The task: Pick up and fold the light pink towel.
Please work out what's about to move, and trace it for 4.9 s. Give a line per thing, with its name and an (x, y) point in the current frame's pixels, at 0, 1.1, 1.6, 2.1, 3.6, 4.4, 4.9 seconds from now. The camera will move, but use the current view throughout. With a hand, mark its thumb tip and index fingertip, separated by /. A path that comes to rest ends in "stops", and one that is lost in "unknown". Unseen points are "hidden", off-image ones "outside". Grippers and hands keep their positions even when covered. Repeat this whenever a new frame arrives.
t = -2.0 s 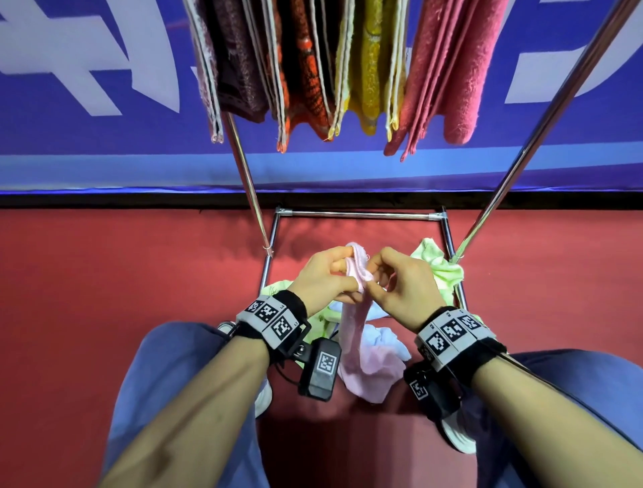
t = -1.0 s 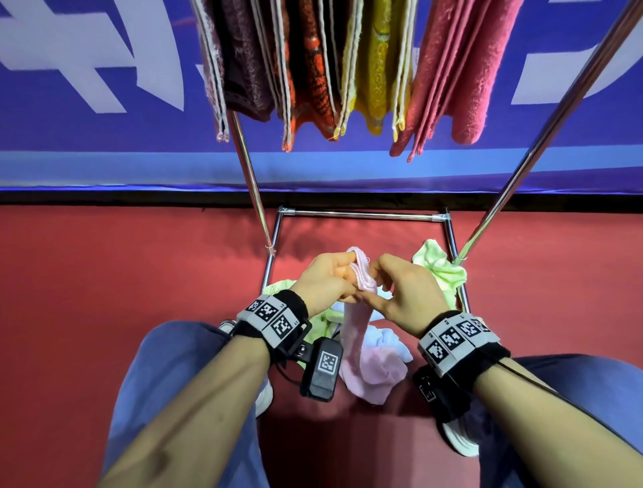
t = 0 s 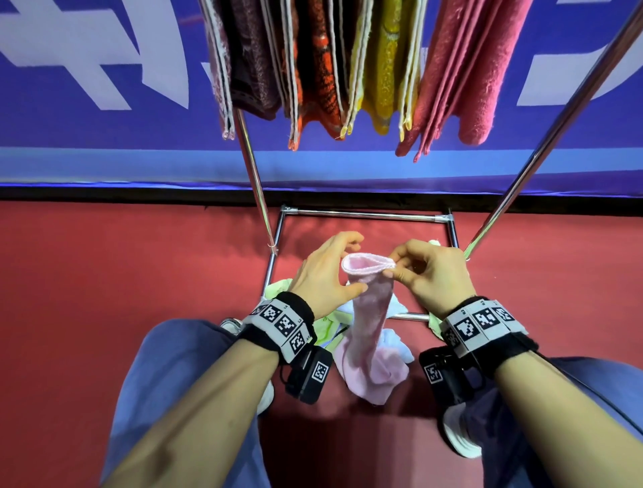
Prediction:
light pink towel: (366, 334) (449, 289) (395, 314) (395, 448) (429, 431) (430, 384) (440, 406)
left hand: (366, 287)/(362, 244) outside outside (427, 226)/(443, 195) (430, 192)/(460, 187) (417, 206)/(393, 190) (440, 292)/(415, 296)
right hand: (382, 274)/(391, 264) outside outside (430, 147)/(489, 153) (491, 187)/(487, 172) (483, 157)/(477, 157) (493, 148)/(489, 141)

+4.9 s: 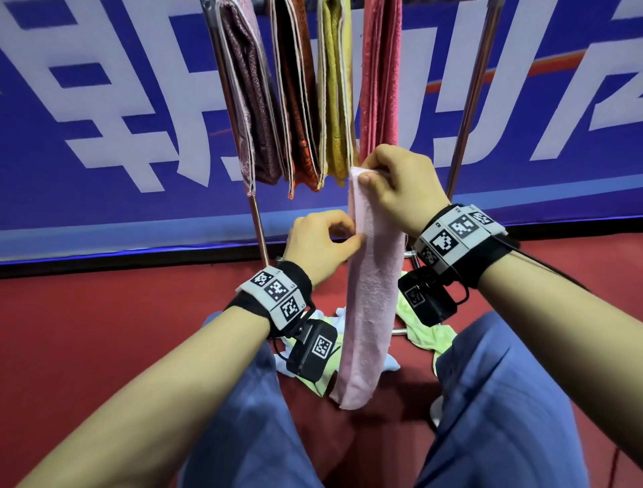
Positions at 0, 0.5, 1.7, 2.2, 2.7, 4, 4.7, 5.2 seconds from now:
light pink towel: (372, 287) (372, 279) (378, 279) (380, 269) (378, 262) (383, 265) (366, 287) (371, 294)
left hand: (364, 235)/(354, 239) (354, 237)/(346, 218) (365, 244)/(362, 234) (358, 206)/(365, 190) (352, 219)/(352, 187) (339, 280)/(359, 255) (356, 250)/(355, 236) (354, 240)/(352, 233)
right hand: (364, 174)/(365, 173) (362, 172)/(368, 172) (369, 165)/(368, 165) (405, 196)/(385, 233) (374, 214)/(371, 215) (369, 213)/(361, 204) (363, 254)/(370, 243) (361, 243)/(368, 235)

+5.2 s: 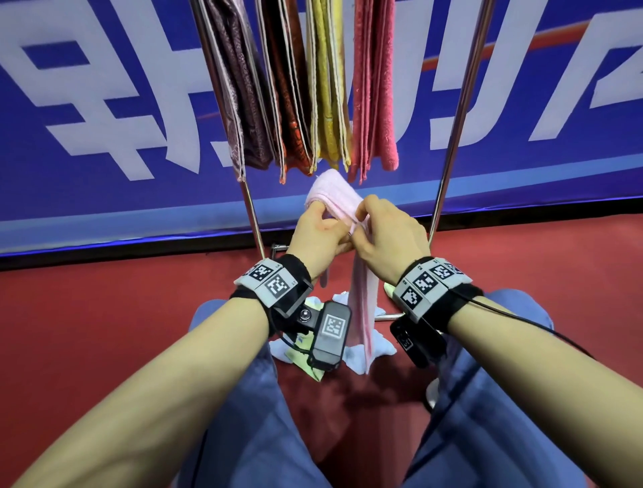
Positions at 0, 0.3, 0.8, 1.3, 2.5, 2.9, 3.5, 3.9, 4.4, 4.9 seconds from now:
light pink towel: (365, 280) (367, 282) (354, 272) (357, 271) (356, 276) (352, 253) (354, 279) (366, 261) (363, 263) (375, 247)
left hand: (348, 224)/(344, 217) (348, 221)/(343, 213) (340, 221)/(332, 207) (343, 218)/(332, 202) (352, 236)/(336, 210) (336, 231)/(334, 209) (320, 229)/(314, 227) (348, 231)/(355, 246) (341, 233)/(355, 216) (342, 219)/(328, 219)
right hand: (355, 228)/(362, 220) (356, 218)/(357, 210) (362, 242)/(362, 229) (356, 245)/(373, 250) (355, 237)/(370, 245) (365, 223)/(364, 227) (350, 234)/(356, 234) (355, 219)/(357, 210) (375, 214)/(372, 222) (373, 190)/(372, 195)

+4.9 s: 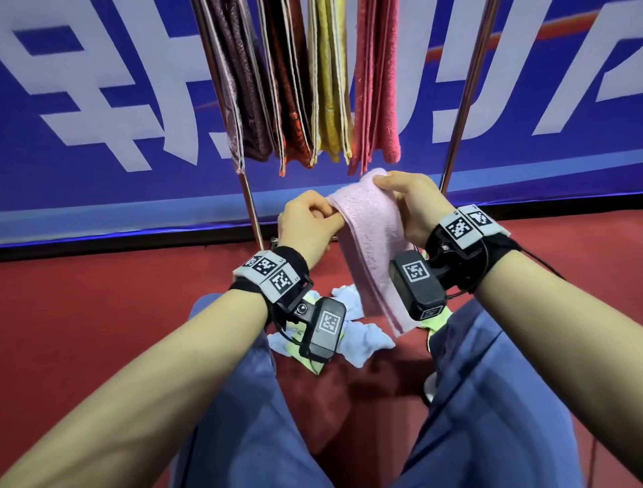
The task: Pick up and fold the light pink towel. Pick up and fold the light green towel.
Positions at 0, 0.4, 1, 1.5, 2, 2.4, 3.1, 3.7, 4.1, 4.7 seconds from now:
light pink towel: (376, 241) (390, 237) (405, 188) (481, 81) (450, 24) (442, 43) (428, 55) (420, 47) (401, 160) (401, 160)
left hand: (343, 213)/(329, 213) (363, 186)/(378, 168) (419, 102)/(424, 91) outside outside outside outside (406, 158)/(398, 162) (342, 237)/(343, 237) (319, 310)/(317, 311)
right hand: (375, 184)/(374, 189) (397, 158)/(393, 166) (413, 120)/(423, 104) outside outside outside outside (408, 132)/(417, 136) (375, 227)/(380, 227) (362, 308)/(365, 310)

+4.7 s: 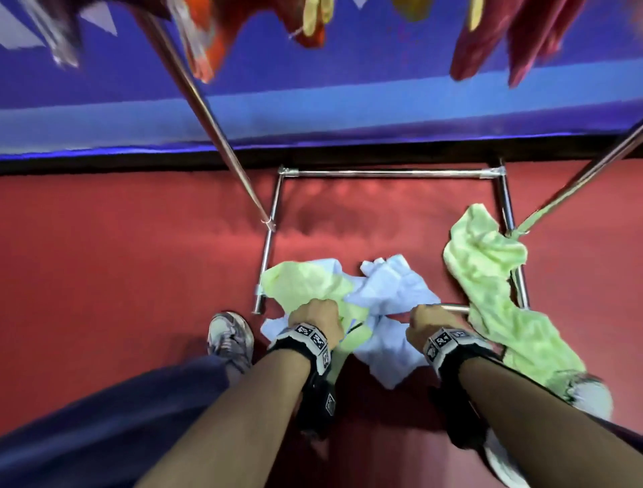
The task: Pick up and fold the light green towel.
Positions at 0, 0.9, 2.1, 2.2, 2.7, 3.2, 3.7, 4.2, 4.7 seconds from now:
light green striped towel: (313, 289) (314, 299) (331, 380) (343, 394) (553, 309) outside (397, 411) (385, 395) (390, 400)
left hand: (336, 323)/(334, 318) (340, 350)/(343, 345) (352, 342)/(338, 327) (364, 343)/(353, 336) (390, 371)/(357, 392) (368, 289)/(243, 301) (363, 316)/(311, 356) (337, 324)/(314, 334) (370, 294)/(370, 296)
right hand: (408, 325)/(412, 324) (351, 343)/(349, 345) (338, 361)/(356, 353) (344, 361)/(361, 359) unknown

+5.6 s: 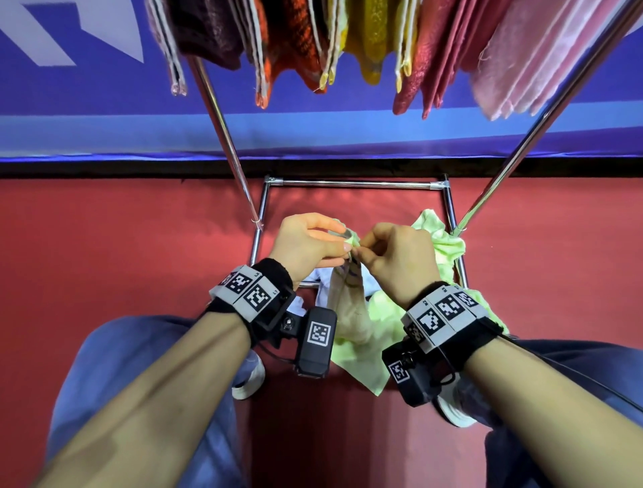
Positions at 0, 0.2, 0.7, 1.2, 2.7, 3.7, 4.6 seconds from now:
light green striped towel: (357, 317) (356, 319) (359, 323) (361, 323) (352, 299) (358, 296) (366, 305)
left hand: (347, 249)/(344, 235) (347, 250)/(342, 235) (357, 258)/(355, 241) (353, 245)/(354, 235) (274, 192)/(286, 188) (276, 187)/(296, 186) (335, 259)/(383, 265)
right hand: (355, 250)/(364, 255) (355, 252)/(361, 254) (345, 266)/(372, 263) (330, 270)/(361, 245) (372, 240)/(386, 238) (384, 241)/(382, 234) (418, 213)/(423, 212)

